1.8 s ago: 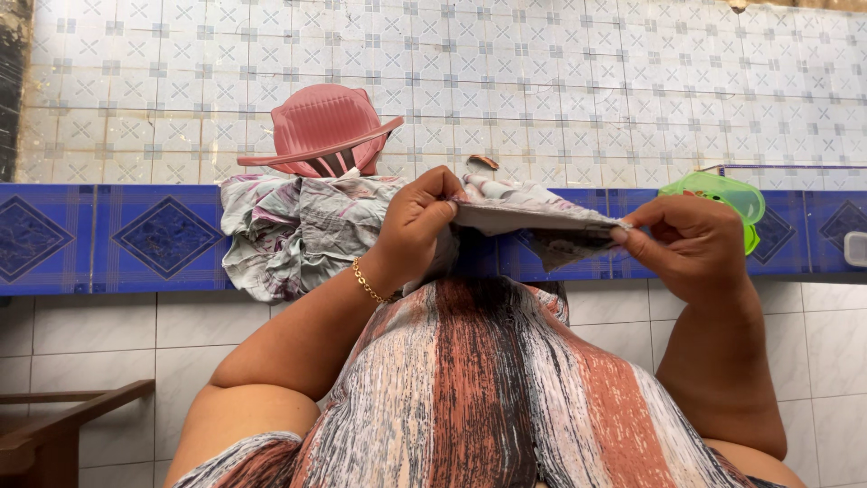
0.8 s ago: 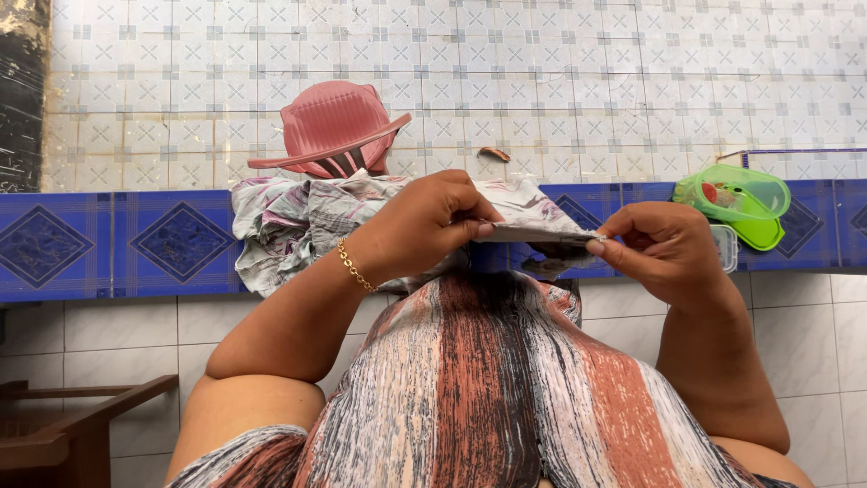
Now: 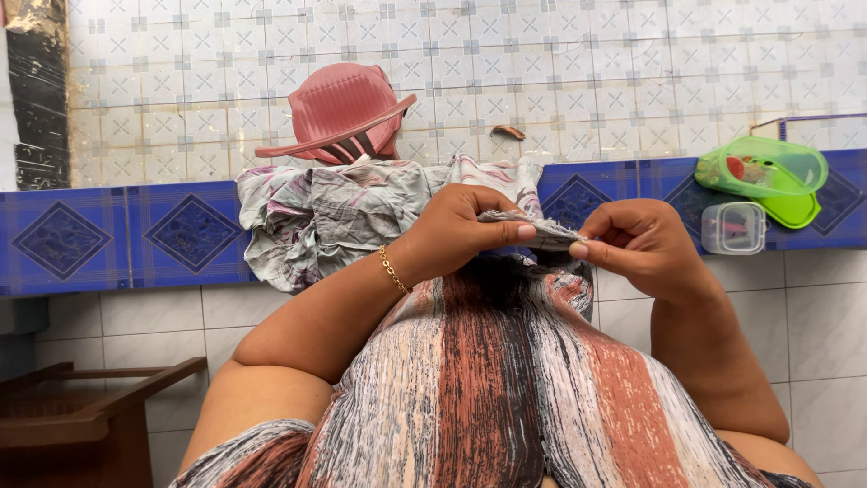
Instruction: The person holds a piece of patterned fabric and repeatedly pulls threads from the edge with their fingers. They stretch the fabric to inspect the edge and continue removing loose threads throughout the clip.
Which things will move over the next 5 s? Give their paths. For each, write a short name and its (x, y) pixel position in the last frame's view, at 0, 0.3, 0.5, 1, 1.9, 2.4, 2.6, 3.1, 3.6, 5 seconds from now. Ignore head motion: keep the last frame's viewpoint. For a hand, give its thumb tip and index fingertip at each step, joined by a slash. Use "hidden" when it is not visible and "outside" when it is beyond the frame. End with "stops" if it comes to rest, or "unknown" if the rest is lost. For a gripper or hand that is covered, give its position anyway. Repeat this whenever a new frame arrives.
left hand: (529, 234)/(525, 231) (519, 226)/(518, 229) (516, 216)/(518, 223) (506, 202)/(505, 215) (509, 203)/(510, 212) (511, 205)/(512, 208) (514, 209)/(514, 211) (511, 206)/(516, 210) stops
right hand: (582, 250)/(586, 249) (562, 241)/(565, 240) (551, 240)/(554, 222) (560, 220)/(546, 212) (536, 225)/(535, 215) (534, 226)/(535, 216) (531, 226)/(533, 218) (530, 224)/(533, 218) (532, 227)/(532, 226) (534, 231)/(534, 226)

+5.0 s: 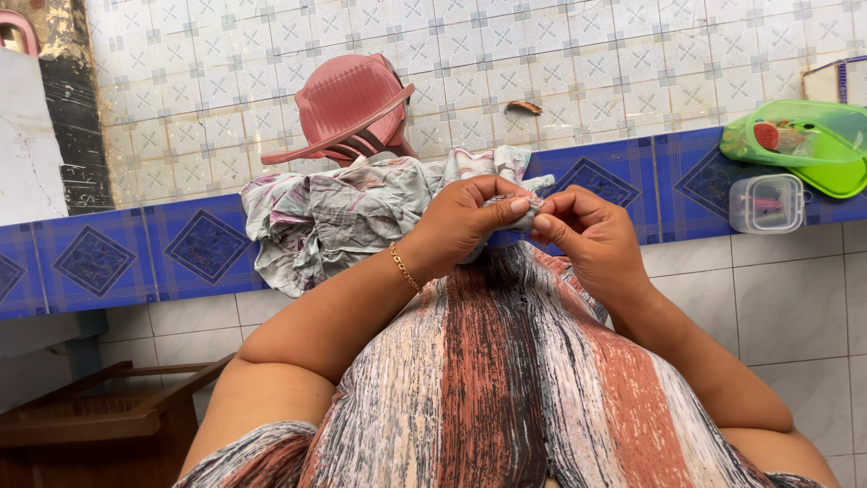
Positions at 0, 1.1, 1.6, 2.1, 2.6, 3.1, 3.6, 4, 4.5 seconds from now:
left hand: (519, 201)/(527, 204) (523, 200)/(527, 202) (528, 201)/(527, 197) (520, 198)/(527, 198) (517, 199)/(529, 182) (520, 201)/(533, 186) (520, 202)/(536, 188) (520, 202)/(534, 188) (525, 193)/(530, 175)
right hand: (543, 221)/(542, 216) (550, 218)/(546, 208) (543, 216)/(544, 210) (549, 214)/(543, 206) (547, 216)/(542, 210) (546, 218)/(542, 213) (543, 222)/(539, 217) (541, 224)/(543, 214) (529, 211)/(533, 197)

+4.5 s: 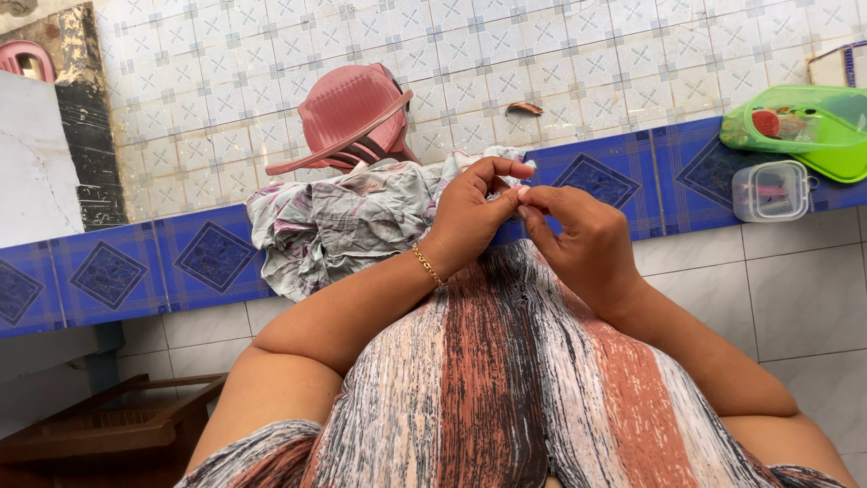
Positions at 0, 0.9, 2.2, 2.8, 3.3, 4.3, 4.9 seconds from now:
pale grey patterned fabric: (379, 211) (380, 208) (433, 219) (424, 223) (429, 228) (378, 206) (383, 206)
left hand: (523, 192)/(528, 175) (537, 176)/(538, 153) (471, 115)/(470, 100) (466, 113)/(462, 101) (479, 119)/(477, 103) (520, 132)/(520, 114) (519, 131)/(516, 115)
right hand: (524, 210)/(528, 196) (544, 192)/(547, 178) (739, 160)/(759, 166) (824, 165)/(831, 172) (847, 133)/(830, 136) (533, 174)/(540, 173) (613, 179)/(611, 174)

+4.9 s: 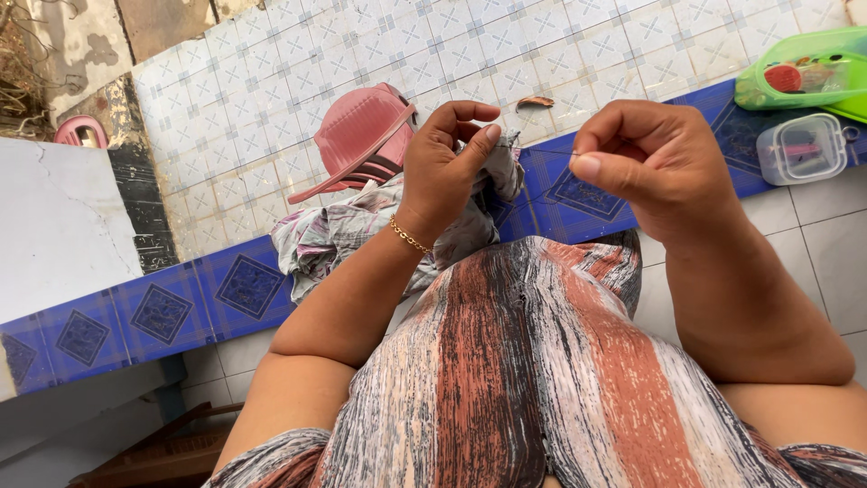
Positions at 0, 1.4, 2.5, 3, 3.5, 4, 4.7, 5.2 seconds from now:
left hand: (496, 133)/(493, 117) (491, 157)/(490, 132) (500, 217)/(497, 215) (513, 209)/(506, 208) (524, 197)/(520, 206) (516, 189)/(518, 196) stops
right hand: (582, 167)/(583, 163) (550, 192)/(552, 188) (629, 188)/(635, 188) (620, 203)/(623, 202) (581, 194)/(586, 188) (554, 195)/(545, 187) (536, 209)/(538, 197) (536, 211)/(534, 200)

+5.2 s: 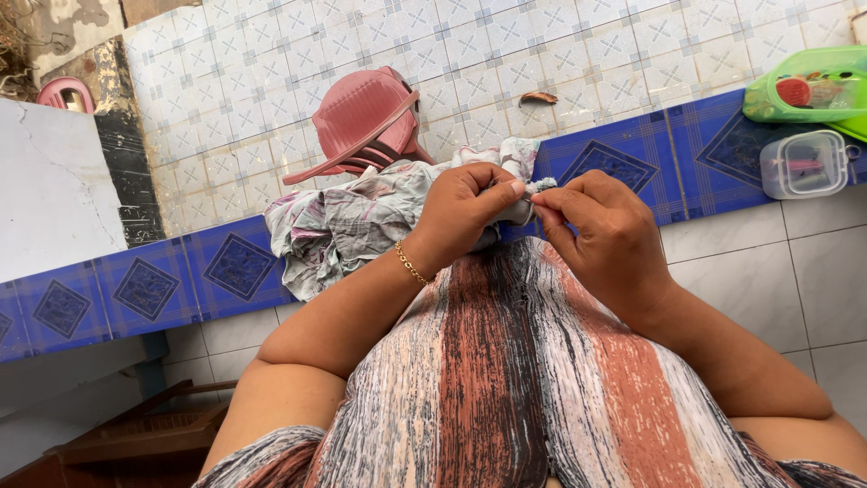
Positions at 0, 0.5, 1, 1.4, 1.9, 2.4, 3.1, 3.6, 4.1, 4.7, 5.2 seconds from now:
left hand: (518, 186)/(521, 194) (526, 189)/(520, 183) (521, 185)/(517, 181) (518, 182)/(526, 187) (512, 180)/(523, 173) (512, 184)/(524, 177) (518, 187)/(530, 180) (513, 179)/(524, 170) (519, 191)/(527, 168) stops

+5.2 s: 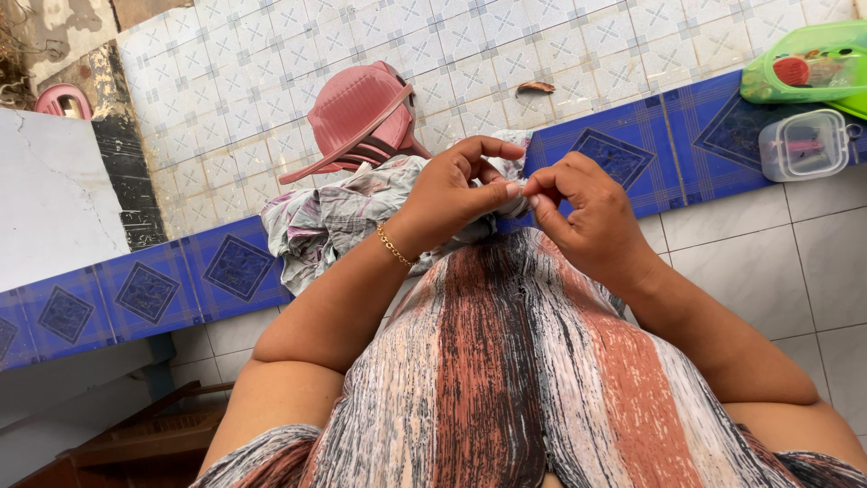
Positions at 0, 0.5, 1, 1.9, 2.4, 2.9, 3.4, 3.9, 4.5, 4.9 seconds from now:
pale grey patterned fabric: (371, 205) (370, 204) (366, 205) (370, 209) (425, 227) (425, 224) (366, 215) stops
left hand: (516, 190)/(520, 156) (503, 193)/(519, 155) (505, 198)/(521, 163) (521, 177)/(520, 148) (465, 148)/(464, 122) (447, 137)/(445, 110) (491, 151)/(492, 122) (492, 153)/(492, 127) (485, 149)/(486, 123) (484, 147)/(484, 121)

